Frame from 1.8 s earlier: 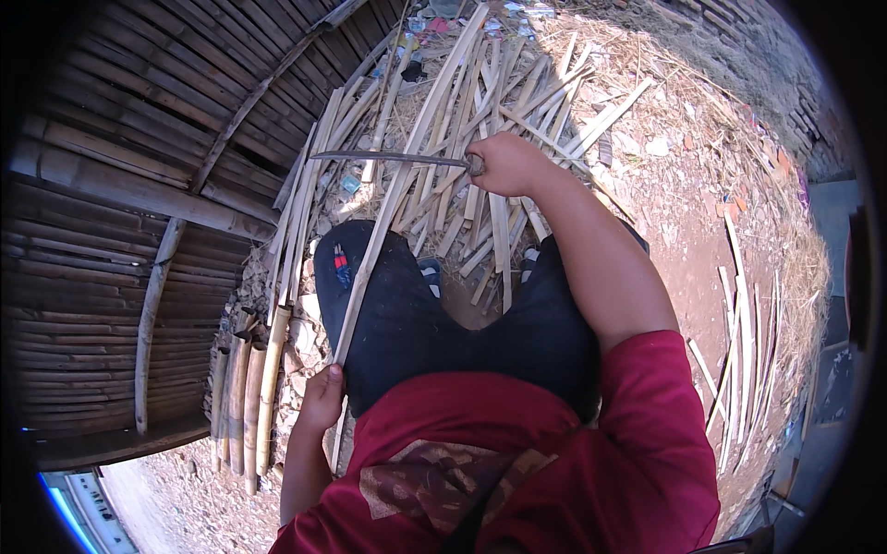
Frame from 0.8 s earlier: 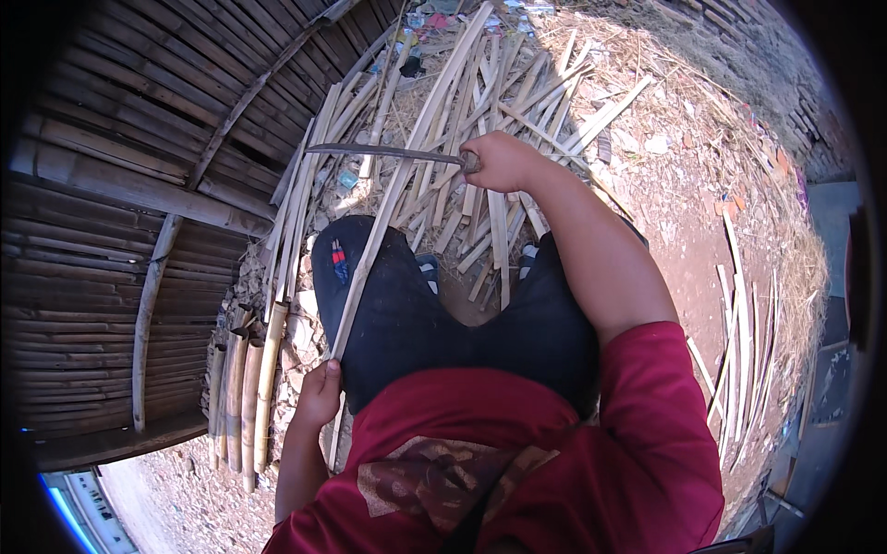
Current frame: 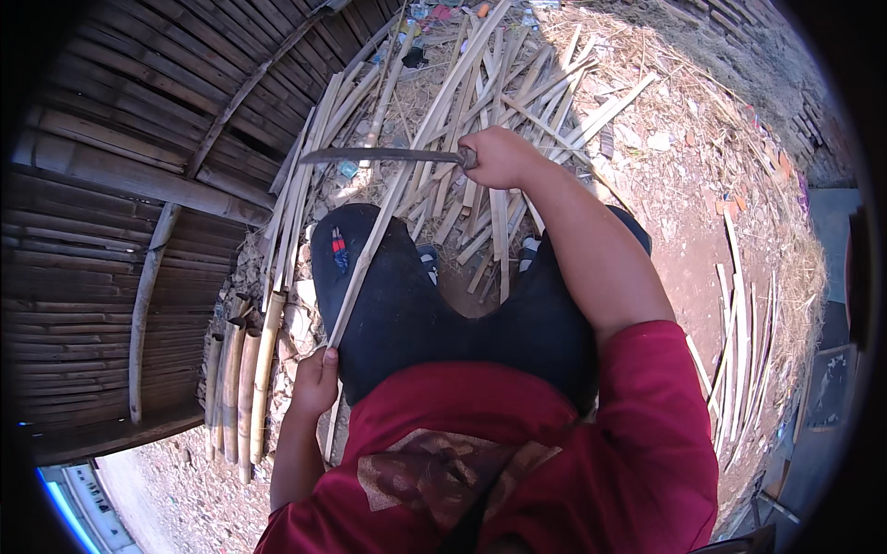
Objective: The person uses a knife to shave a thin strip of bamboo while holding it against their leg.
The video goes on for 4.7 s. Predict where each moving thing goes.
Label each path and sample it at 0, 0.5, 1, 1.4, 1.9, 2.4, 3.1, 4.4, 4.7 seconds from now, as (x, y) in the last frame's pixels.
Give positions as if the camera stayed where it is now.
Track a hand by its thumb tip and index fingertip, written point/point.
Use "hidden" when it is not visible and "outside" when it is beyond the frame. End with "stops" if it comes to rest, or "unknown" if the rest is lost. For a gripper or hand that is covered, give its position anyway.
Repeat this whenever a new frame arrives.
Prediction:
long machete knife: (399, 154) (392, 203) (389, 224) (419, 107) (413, 122) (425, 105) (405, 149) (416, 132) (397, 217)
long thin bamboo strip: (394, 198) (389, 199) (385, 204) (389, 193) (384, 208) (389, 205) (374, 207) (399, 208) (407, 210)
left hand: (332, 350)/(335, 373) (332, 353)/(336, 375) (331, 350)/(336, 375) (331, 352)/(334, 376) (323, 373)/(325, 392) (323, 376)/(323, 391) (320, 377)/(327, 396) (336, 370)/(335, 390) (340, 370)/(335, 388)
right hand: (472, 172)/(470, 157) (469, 182)/(468, 162) (463, 197)/(461, 176) (483, 150)/(485, 132) (476, 161)/(476, 141) (483, 149)/(490, 132) (479, 166)/(479, 146) (480, 177)/(482, 158) (474, 205)/(467, 182)

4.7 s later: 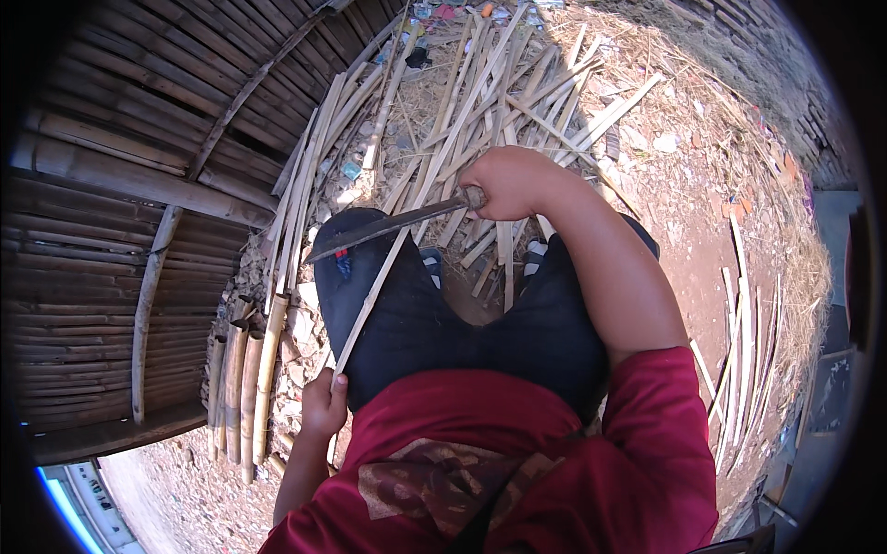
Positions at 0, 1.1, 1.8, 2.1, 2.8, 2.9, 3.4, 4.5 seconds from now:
long machete knife: (403, 220) (425, 157) (420, 152) (462, 78) (409, 190) (400, 221) (432, 132) (434, 129)
long thin bamboo strip: (414, 212) (433, 202) (417, 158) (430, 161) (423, 173) (418, 171) (419, 164) (418, 173)
left hand: (343, 374)/(338, 391) (347, 369)/(339, 385) (335, 359)/(327, 378) (339, 341)/(329, 357) (341, 333)/(329, 351) (341, 335)/(329, 352) (342, 330)/(330, 345) (340, 337)/(331, 349)
right hand: (483, 210)/(476, 186) (499, 160)/(509, 140) (499, 162)/(506, 141) (516, 136)/(520, 120) (489, 193)/(487, 171) (485, 198)/(481, 177) (500, 165)/(502, 149) (499, 162)/(510, 140)

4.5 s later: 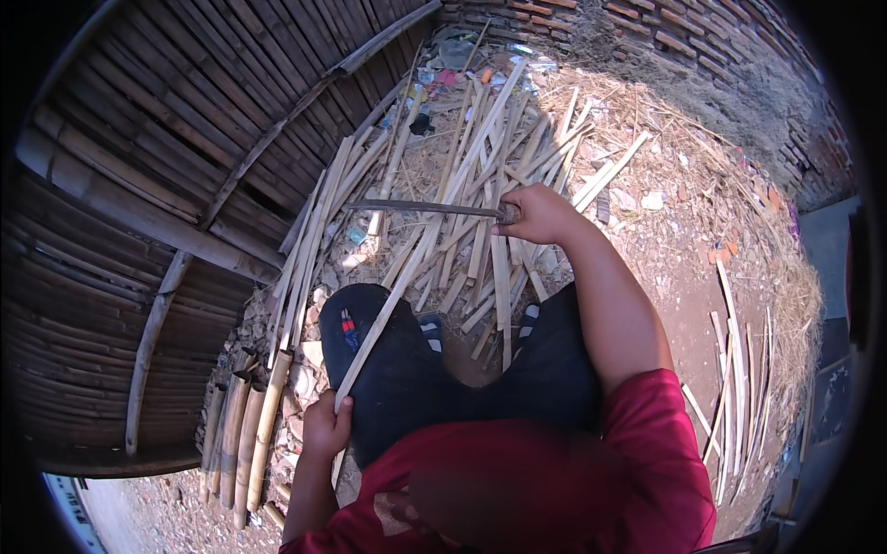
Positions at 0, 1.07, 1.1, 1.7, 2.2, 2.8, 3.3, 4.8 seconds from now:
long machete knife: (438, 208) (425, 215) (423, 216) (412, 273) (428, 213) (427, 230) (428, 218) (471, 151)
right hand: (496, 238)/(505, 217) (485, 239)/(485, 216) (485, 240)/(485, 218) (488, 255)/(485, 239) (496, 235)/(496, 215) (502, 239)/(504, 216) (502, 236)/(503, 217) (511, 210)/(518, 190)

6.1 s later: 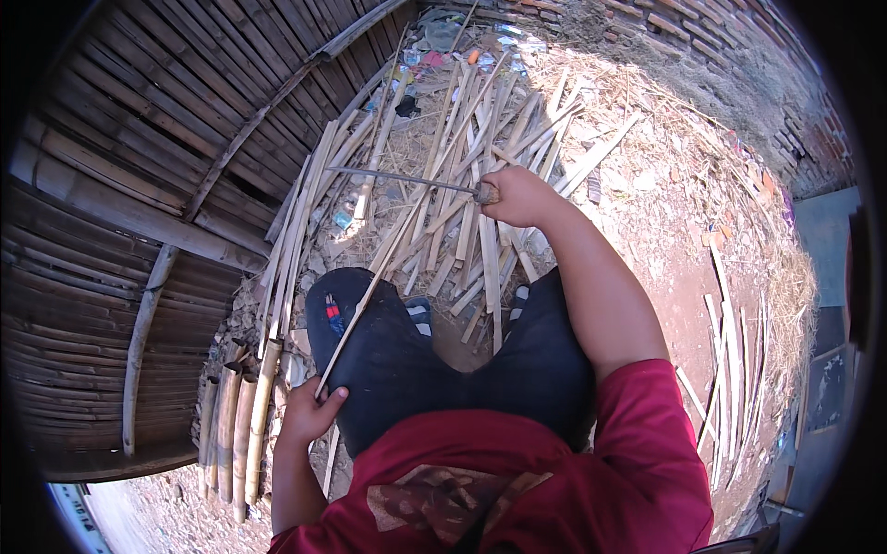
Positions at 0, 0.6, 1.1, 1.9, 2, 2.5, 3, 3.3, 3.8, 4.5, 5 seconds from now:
long machete knife: (421, 180) (414, 203) (420, 181) (420, 179) (457, 134) (415, 187) (398, 241) (416, 172) (433, 148) (418, 201) (431, 162)
right hand: (485, 213)/(483, 193) (486, 224)/(484, 202) (487, 212)/(486, 191) (485, 209)/(484, 189) (497, 187)/(501, 166) (488, 212)/(482, 192) (474, 237)/(471, 215) (481, 210)/(479, 189) (488, 203)/(490, 175) (489, 223)/(487, 202) (489, 204)/(489, 180)

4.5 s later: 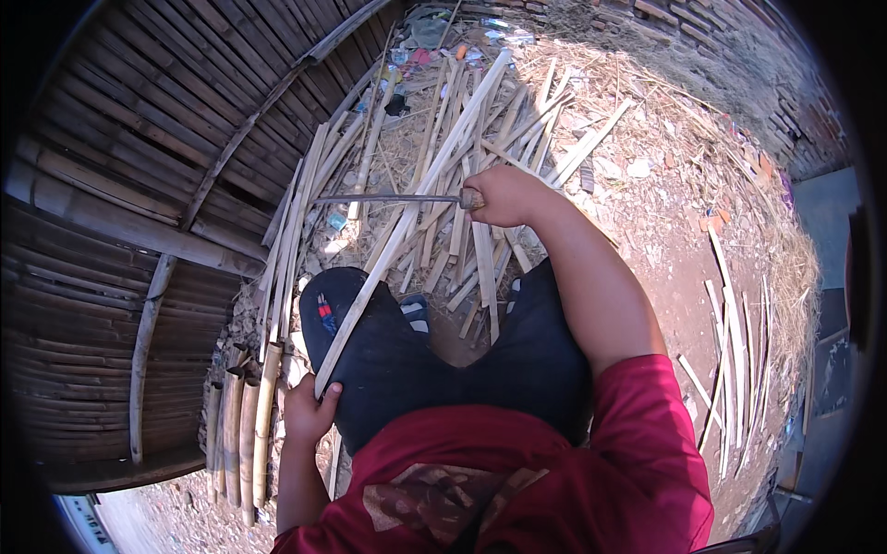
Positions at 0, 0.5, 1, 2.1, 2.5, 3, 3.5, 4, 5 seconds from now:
long machete knife: (406, 198) (418, 159) (447, 129) (426, 133) (385, 262) (389, 217) (386, 217) (408, 165) (423, 144)
long thin bamboo strip: (402, 230) (406, 234) (407, 230) (403, 228) (403, 225) (397, 225) (381, 219) (387, 225) (392, 220)
left hand: (340, 384)/(324, 387) (339, 384)/(319, 390) (340, 383)/(323, 389) (340, 384)/(325, 385) (339, 384)/(324, 385) (342, 386)/(328, 387) (342, 386)/(326, 390) (340, 386)/(326, 387) (320, 377)/(317, 391)
right hand: (477, 217)/(475, 195) (478, 198)/(477, 173) (489, 178)/(495, 159) (480, 181)/(482, 165) (459, 241)/(453, 222) (458, 229)/(458, 210) (462, 234)/(459, 217) (468, 206)/(469, 191) (471, 196)/(470, 178)

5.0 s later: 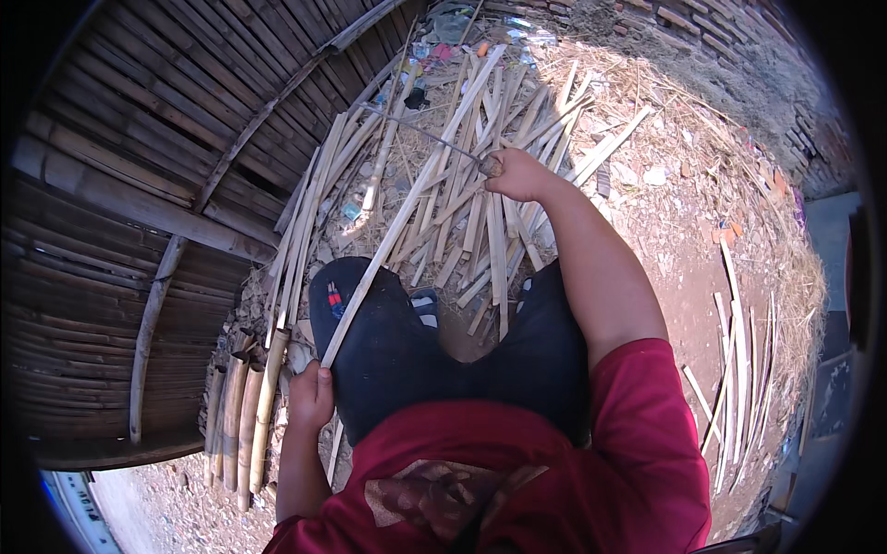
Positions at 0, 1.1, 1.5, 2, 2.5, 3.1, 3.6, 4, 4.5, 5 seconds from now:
long machete knife: (438, 140) (435, 161) (427, 183) (441, 161) (423, 146) (400, 245) (400, 229) (395, 244) (396, 243) (403, 231)
long thin bamboo strip: (405, 215) (405, 239) (400, 238) (407, 249) (404, 243) (383, 261) (373, 267) (370, 271) (369, 268) (385, 244)
left hand: (326, 369)/(322, 382) (331, 414)/(322, 421) (331, 415)/(320, 421) (325, 414)/(311, 421) (322, 415)/(310, 421) (306, 432)/(298, 438) (294, 437)/(286, 443) (290, 438)/(282, 445) (289, 433)/(282, 438) (310, 408)/(308, 425)
right hand: (484, 194)/(484, 176) (490, 206)/(494, 190) (491, 217)/(489, 202) (496, 200)/(498, 189) (487, 195)/(488, 183) (484, 218)/(481, 208) (485, 214)/(484, 196) (475, 228)/(471, 211) (474, 234)/(466, 215) (476, 229)/(475, 212)

